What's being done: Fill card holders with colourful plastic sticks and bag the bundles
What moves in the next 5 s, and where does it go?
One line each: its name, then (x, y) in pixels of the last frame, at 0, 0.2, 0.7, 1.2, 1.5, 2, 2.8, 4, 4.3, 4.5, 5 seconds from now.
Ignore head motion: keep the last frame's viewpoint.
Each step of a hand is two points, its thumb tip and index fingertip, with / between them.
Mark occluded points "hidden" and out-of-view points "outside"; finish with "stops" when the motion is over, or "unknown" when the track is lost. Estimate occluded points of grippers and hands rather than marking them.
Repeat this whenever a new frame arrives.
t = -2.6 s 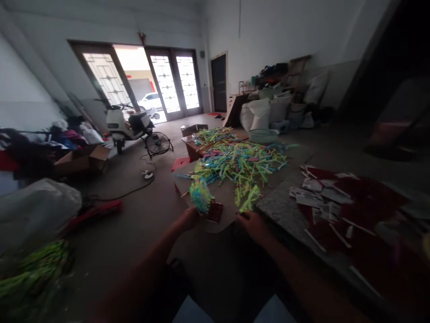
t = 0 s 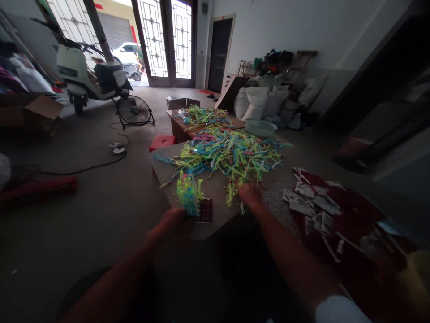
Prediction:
yellow-green plastic stick: (231, 191) (221, 185) (210, 184) stops
lime green plastic stick: hidden hidden (225, 180) (222, 186) (213, 188) (212, 188) (201, 189) hidden hidden hidden hidden
pink plastic stick: hidden hidden hidden (233, 190) (233, 190) (233, 190) (233, 190) (226, 181) (231, 170) (234, 163) (213, 180)
right hand: (240, 186)/(243, 188) (232, 188)/(231, 186) (235, 189)/(227, 185) (215, 197)/(215, 200) (206, 204)/(206, 205) (206, 207)/(205, 205) (205, 206)/(205, 206) (232, 172)/(228, 170) unknown

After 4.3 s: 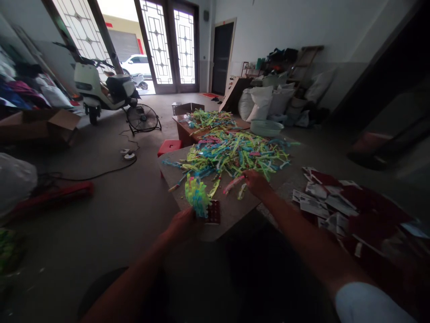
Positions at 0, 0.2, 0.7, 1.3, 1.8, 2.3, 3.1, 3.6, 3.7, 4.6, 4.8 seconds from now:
pink plastic stick: (237, 172) (240, 165) (220, 182) (213, 188) stops
pale green plastic stick: hidden hidden (234, 183) (234, 183) (234, 183) (232, 184) (230, 191) (229, 195) (230, 194) (225, 190) (224, 191)

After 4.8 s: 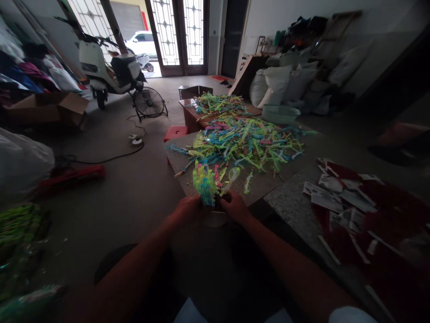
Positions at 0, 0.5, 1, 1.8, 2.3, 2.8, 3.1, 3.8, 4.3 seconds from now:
pale green plastic stick: (231, 179) (235, 184) (235, 188) (216, 186) (214, 186) hidden hidden hidden hidden
pale yellow-green plastic stick: (248, 183) (248, 183) (248, 183) (248, 183) (248, 183) (247, 182) (240, 174) (233, 181) (233, 181)
right hand: (220, 200)/(218, 195) (216, 196)/(219, 202) (223, 201)/(217, 196) (219, 200)/(218, 197) (218, 199)/(217, 198) (254, 175)/(249, 172) (251, 179)/(248, 178) (219, 200)/(223, 203) (216, 199)/(218, 201)

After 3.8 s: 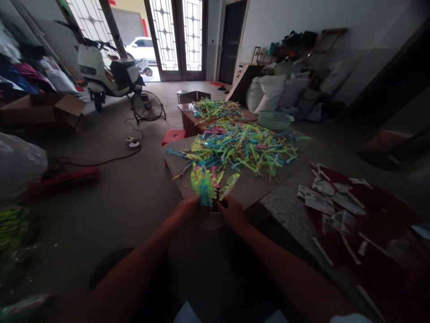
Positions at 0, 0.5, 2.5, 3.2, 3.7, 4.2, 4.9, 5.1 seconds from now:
dark red card holder with sticks: (209, 196) (209, 196) (204, 199) (208, 196) (207, 194) (208, 195) (202, 195) (200, 194)
pale yellow-green plastic stick: (230, 184) (230, 184) (217, 194) (221, 185) (221, 184) (221, 184) (221, 184) (224, 181)
blue plastic stick: hidden hidden (208, 165) (245, 183) (222, 197) (211, 189) hidden hidden
left hand: (207, 207)/(203, 206) (207, 207)/(203, 207) (196, 212)/(198, 210) (203, 209)/(201, 206) (204, 207)/(202, 205) (204, 208)/(202, 205) (199, 209)/(199, 207) (195, 208)/(197, 207)
right hand: (216, 203)/(220, 206) (214, 202)/(215, 204) (221, 165)/(220, 165) (224, 196)/(223, 201) (214, 207)/(216, 209) (213, 207)/(214, 207) (210, 213)/(208, 209) (212, 207)/(209, 204)

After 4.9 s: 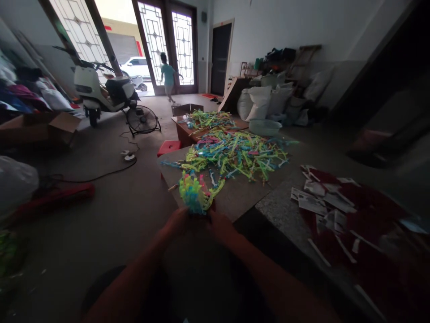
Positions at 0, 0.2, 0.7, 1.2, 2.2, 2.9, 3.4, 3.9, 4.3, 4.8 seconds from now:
pale yellow-green plastic stick: (216, 191) (218, 189) (217, 191) (218, 193) (219, 188) (225, 190) (219, 190) (221, 185) (217, 193) (217, 192)
right hand: (207, 222)/(206, 218) (209, 215)/(205, 212) (205, 210)/(206, 212) (209, 209)/(207, 211) (208, 210)/(208, 212) (220, 204)/(219, 209) (211, 208)/(215, 211) (221, 206)/(221, 210) (210, 212)/(209, 212) (210, 211)/(210, 213)

